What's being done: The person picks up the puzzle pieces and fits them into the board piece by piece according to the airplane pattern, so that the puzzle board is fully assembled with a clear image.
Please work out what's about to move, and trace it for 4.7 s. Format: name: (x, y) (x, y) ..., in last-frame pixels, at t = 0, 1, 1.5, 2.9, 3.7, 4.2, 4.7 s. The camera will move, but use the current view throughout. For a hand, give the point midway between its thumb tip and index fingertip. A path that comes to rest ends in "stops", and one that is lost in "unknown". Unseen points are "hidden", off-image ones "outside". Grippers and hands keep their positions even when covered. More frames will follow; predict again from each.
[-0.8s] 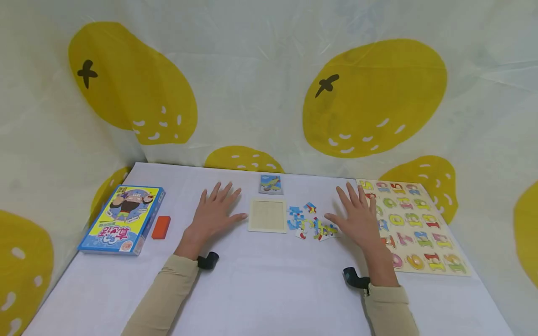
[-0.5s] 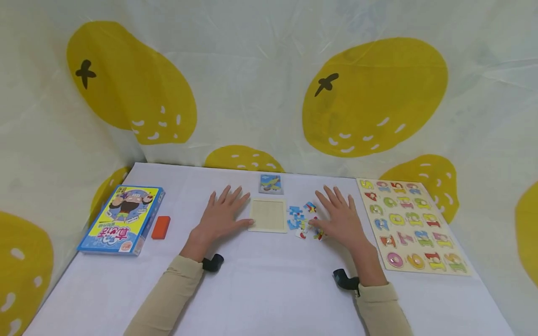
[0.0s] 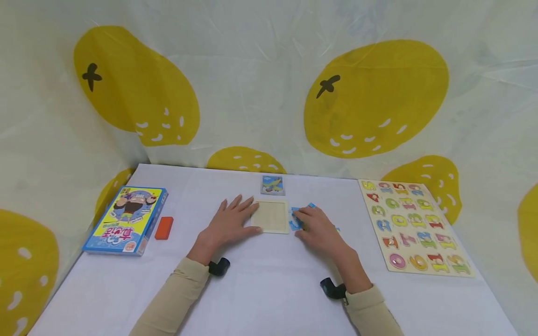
blue sky corner puzzle piece: (295, 225) (297, 224) (283, 218) (260, 208) stops
right hand: (300, 223) (301, 228) (291, 213) (269, 204) (274, 204) (301, 200) (304, 210)

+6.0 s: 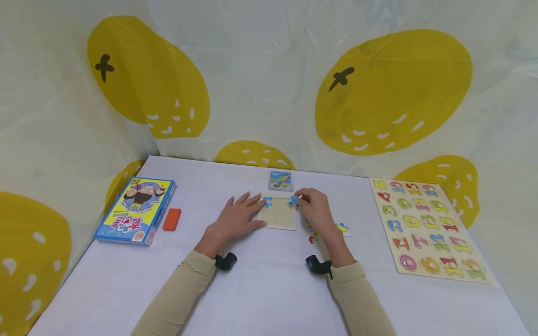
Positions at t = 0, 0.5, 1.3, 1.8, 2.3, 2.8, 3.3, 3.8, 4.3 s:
blue sky edge puzzle piece: (294, 201) (283, 197) (275, 203) stops
right hand: (302, 199) (292, 196) (286, 201) (280, 204) (281, 202) (283, 203) (287, 203) (315, 198) (327, 204)

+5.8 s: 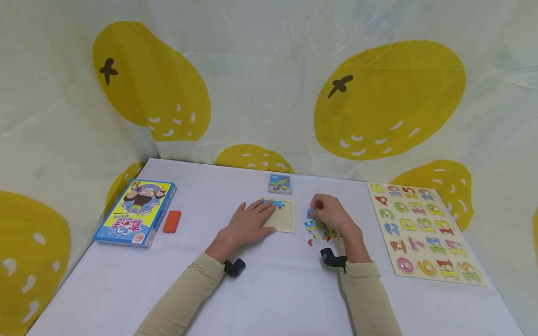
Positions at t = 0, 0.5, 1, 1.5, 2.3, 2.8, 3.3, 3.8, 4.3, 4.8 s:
blue and red corner puzzle piece: (312, 214) (294, 203) (287, 206) stops
blue and yellow edge puzzle piece: (310, 224) (310, 224) (310, 224) (310, 224) (310, 224) (310, 224) (310, 224) (311, 226) (309, 225) (288, 220)
right hand: (317, 212) (301, 202) (295, 202) (292, 203) (299, 212) (301, 212) (315, 214) (318, 227) (318, 226) (297, 218)

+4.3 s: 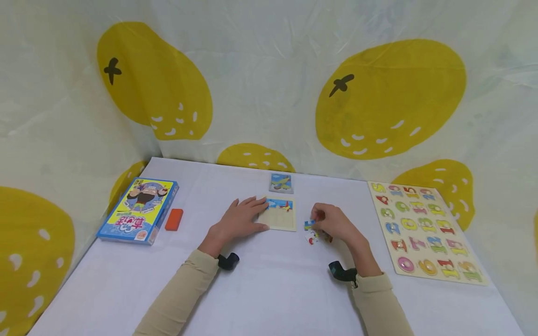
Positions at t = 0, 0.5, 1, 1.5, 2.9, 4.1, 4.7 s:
blue and yellow edge puzzle piece: (310, 224) (289, 219) (272, 213) stops
right hand: (319, 224) (298, 217) (281, 214) (279, 212) (277, 213) (313, 211) (334, 228)

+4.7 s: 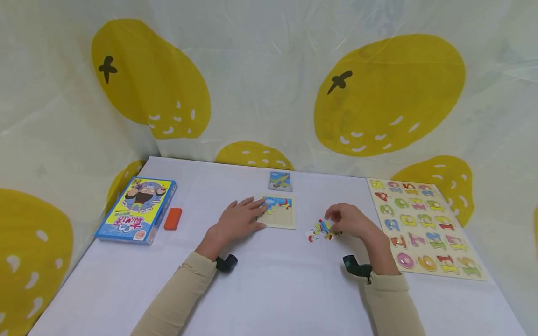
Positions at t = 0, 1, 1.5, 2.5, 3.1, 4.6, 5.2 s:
yellow airplane center puzzle piece: (330, 227) (319, 220) (301, 216) (277, 209) stops
right hand: (333, 225) (326, 219) (308, 216) (285, 207) (286, 207) (290, 208) (309, 205)

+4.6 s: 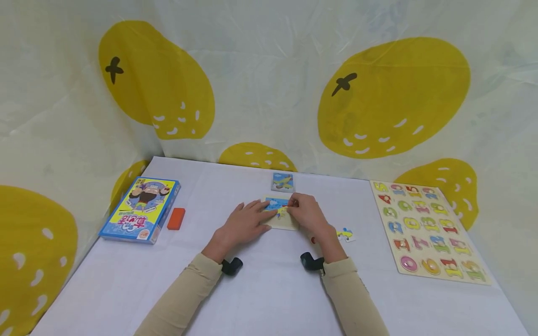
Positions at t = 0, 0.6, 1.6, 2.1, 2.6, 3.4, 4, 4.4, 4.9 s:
yellow and blue airplane puzzle piece: hidden hidden (325, 224) (325, 225) (323, 225) (295, 213) (289, 211) stops
right hand: (293, 209) (312, 207) (328, 227) (328, 228) (332, 223) (308, 210) (297, 209) stops

